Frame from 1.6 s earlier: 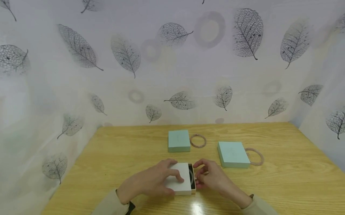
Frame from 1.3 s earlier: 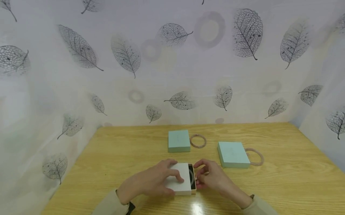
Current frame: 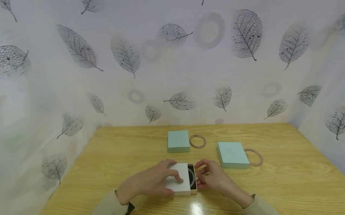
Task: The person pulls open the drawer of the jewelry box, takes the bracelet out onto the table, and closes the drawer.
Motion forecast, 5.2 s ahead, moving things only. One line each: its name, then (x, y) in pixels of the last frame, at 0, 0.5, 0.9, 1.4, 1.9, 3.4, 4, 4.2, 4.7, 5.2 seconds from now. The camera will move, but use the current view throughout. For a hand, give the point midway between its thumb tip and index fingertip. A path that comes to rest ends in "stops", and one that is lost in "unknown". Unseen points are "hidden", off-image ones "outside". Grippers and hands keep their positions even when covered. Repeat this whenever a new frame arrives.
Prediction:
right hand: (196, 174) (197, 174) (197, 174) (198, 174) (199, 174) (201, 174) (202, 174) stops

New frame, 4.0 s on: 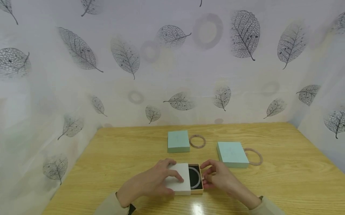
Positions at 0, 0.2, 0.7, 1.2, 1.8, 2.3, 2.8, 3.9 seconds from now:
right hand: (202, 174) (203, 174) (204, 174) (205, 174) (207, 175) (208, 175) (209, 175) (212, 175)

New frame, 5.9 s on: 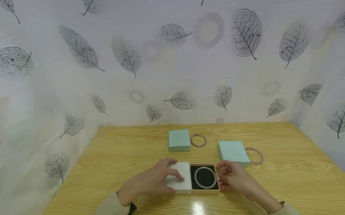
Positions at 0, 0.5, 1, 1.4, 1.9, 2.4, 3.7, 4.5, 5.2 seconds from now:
pale translucent bracelet: (205, 177) (205, 177) (205, 177) (205, 177) (205, 176) (206, 176) (214, 172) (226, 172) (232, 180)
right hand: (218, 176) (218, 172) (212, 170) (209, 172) (208, 172) (208, 170) (219, 166) (232, 165) (237, 172)

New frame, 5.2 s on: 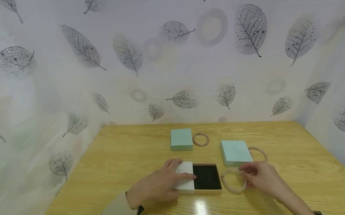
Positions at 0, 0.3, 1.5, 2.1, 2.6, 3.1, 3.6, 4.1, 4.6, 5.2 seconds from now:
right hand: (240, 173) (241, 175) (225, 174) (218, 175) (217, 175) (216, 175) (214, 174) (213, 175) (211, 175) (210, 175)

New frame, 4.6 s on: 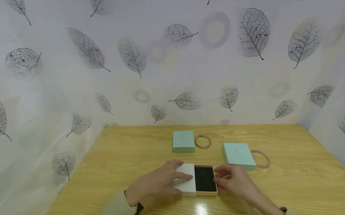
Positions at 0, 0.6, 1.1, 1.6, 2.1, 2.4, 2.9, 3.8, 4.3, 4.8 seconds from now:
right hand: (213, 177) (212, 177) (211, 177) (208, 176) (206, 176) stops

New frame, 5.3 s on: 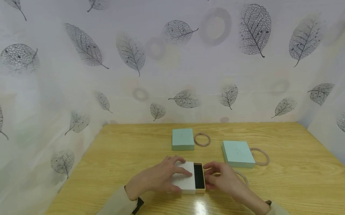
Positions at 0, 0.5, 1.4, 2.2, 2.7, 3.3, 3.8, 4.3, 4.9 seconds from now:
white jewelry box with sliding drawer: (185, 177) (184, 177) (183, 177) (181, 177) (181, 177) (181, 177) (181, 177) (183, 176) (198, 176)
left hand: (187, 184) (187, 185) (187, 185) (187, 185) (187, 185) (187, 185) (187, 185) (188, 183) (203, 182)
right hand: (204, 174) (203, 174) (199, 174) (196, 174) (195, 174) (195, 174) (195, 173) (211, 169) (247, 158)

